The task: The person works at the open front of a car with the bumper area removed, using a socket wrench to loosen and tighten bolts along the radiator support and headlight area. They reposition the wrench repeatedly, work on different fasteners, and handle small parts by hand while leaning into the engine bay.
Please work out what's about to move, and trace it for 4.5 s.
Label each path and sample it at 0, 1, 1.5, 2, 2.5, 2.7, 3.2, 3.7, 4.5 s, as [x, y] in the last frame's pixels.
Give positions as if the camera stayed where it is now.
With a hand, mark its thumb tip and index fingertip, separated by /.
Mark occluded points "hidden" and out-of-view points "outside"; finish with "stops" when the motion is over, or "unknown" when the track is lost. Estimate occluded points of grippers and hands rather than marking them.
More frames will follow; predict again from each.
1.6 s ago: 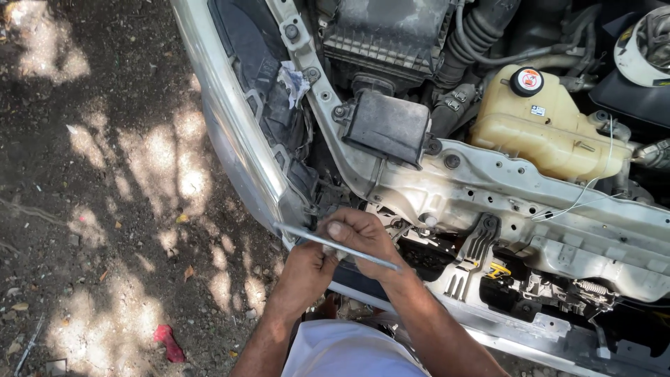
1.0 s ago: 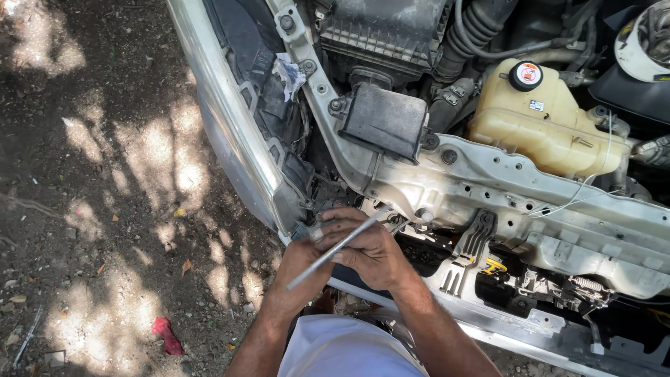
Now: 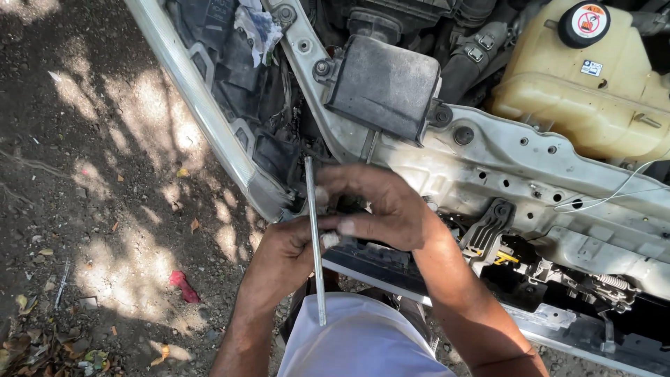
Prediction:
metal T-handle socket wrench: [315, 239] [327, 250] [367, 309] [321, 262] [288, 228] [329, 264] [337, 273] [299, 273] [344, 247]
left hand: [337, 239]/[342, 225] [332, 275]/[336, 253] unknown
right hand: [345, 227]/[324, 175] [329, 250]/[319, 179] [388, 361]/[396, 329] [283, 265]/[281, 212] [348, 277]/[308, 229] [328, 294]/[320, 262] [295, 257]/[301, 193] [292, 309]/[308, 291] [341, 311]/[352, 288]

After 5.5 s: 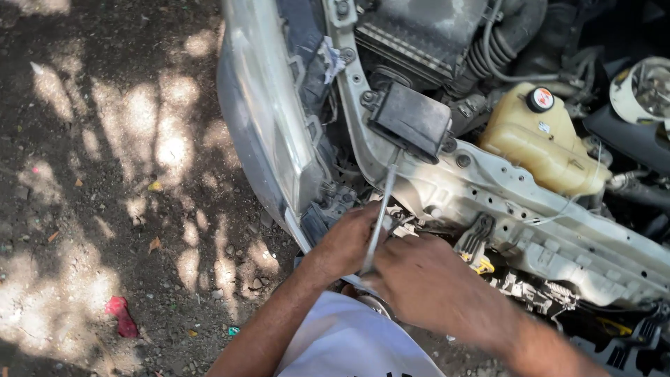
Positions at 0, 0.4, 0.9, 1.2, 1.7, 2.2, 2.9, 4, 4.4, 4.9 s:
metal T-handle socket wrench: [381, 217] [342, 262] [358, 232] [385, 234] [354, 244] [359, 194] [358, 226] [356, 238] [360, 224] [372, 234]
left hand: [382, 233]/[384, 221] [384, 252]/[388, 247] [380, 240]/[377, 230] [382, 250]/[385, 225] [377, 233]/[378, 226] [360, 226]/[359, 217] [364, 217]/[365, 206] [363, 230]/[365, 219] [371, 216]/[374, 204] [373, 239]/[376, 228]
right hand: [371, 279]/[387, 264] [353, 259]/[356, 233] [402, 256]/[415, 249] [348, 297]/[370, 277] [389, 200]/[393, 192] [347, 293]/[345, 263] [396, 199]/[401, 181] [381, 190]/[399, 196] [379, 298]/[392, 294] [387, 257]/[345, 236]

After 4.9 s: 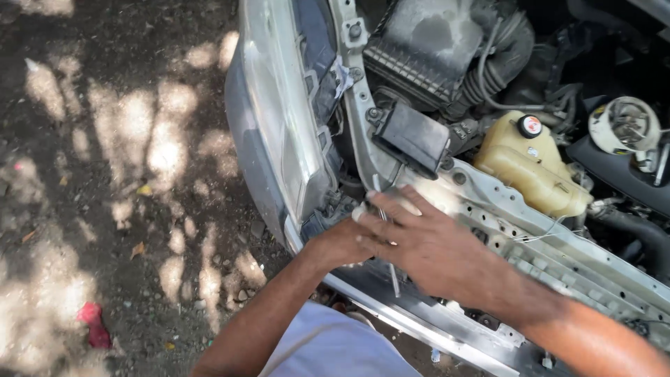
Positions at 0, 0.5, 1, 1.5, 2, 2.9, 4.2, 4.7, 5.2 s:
metal T-handle socket wrench: [386, 236] [369, 259] [367, 244] [362, 226] [360, 222] [400, 161] [414, 189] [399, 219] [395, 193]
left hand: [382, 243]/[385, 232] [370, 243]/[371, 236] [369, 245]/[372, 230] [365, 244]/[366, 241] [362, 239]/[364, 238] [378, 201]/[390, 191] [371, 206]/[389, 197] [378, 209]/[383, 194] [378, 197]/[399, 188]
right hand: [406, 256]/[369, 231] [370, 248]/[367, 227] [364, 254]/[375, 234] [364, 236]/[377, 233] [363, 232]/[376, 244] [401, 173]/[419, 165] [397, 171]/[390, 171] [403, 215]/[415, 192] [384, 191]/[393, 178]

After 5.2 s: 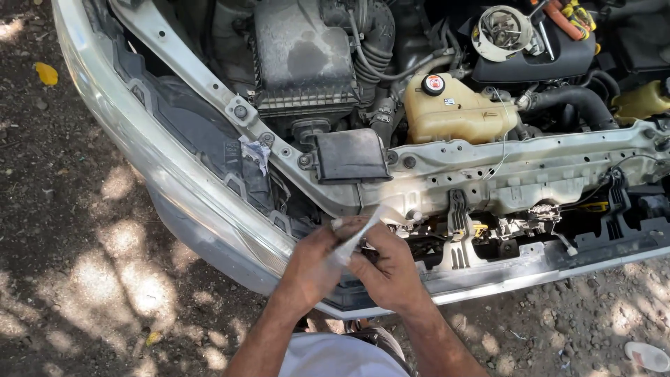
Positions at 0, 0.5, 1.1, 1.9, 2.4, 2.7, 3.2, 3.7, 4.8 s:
metal T-handle socket wrench: [354, 241] [371, 222] [352, 144] [326, 104] [313, 81] [313, 84] [310, 102] [281, 91] [323, 99]
left hand: [347, 251]/[355, 229] [348, 251]/[348, 234] [329, 180]/[334, 165] [310, 154]/[316, 135] [306, 149]/[309, 132] [272, 131]/[277, 111] [315, 144]/[295, 145] [296, 148]/[279, 127] [314, 153]/[309, 129]
right hand: [344, 254]/[341, 237] [354, 235]/[343, 225] [334, 160]/[322, 145] [316, 115]/[307, 104] [338, 54]/[312, 74] [326, 64]/[311, 77] [299, 68]/[297, 92] [258, 160]/[244, 151] [301, 118]/[295, 115]

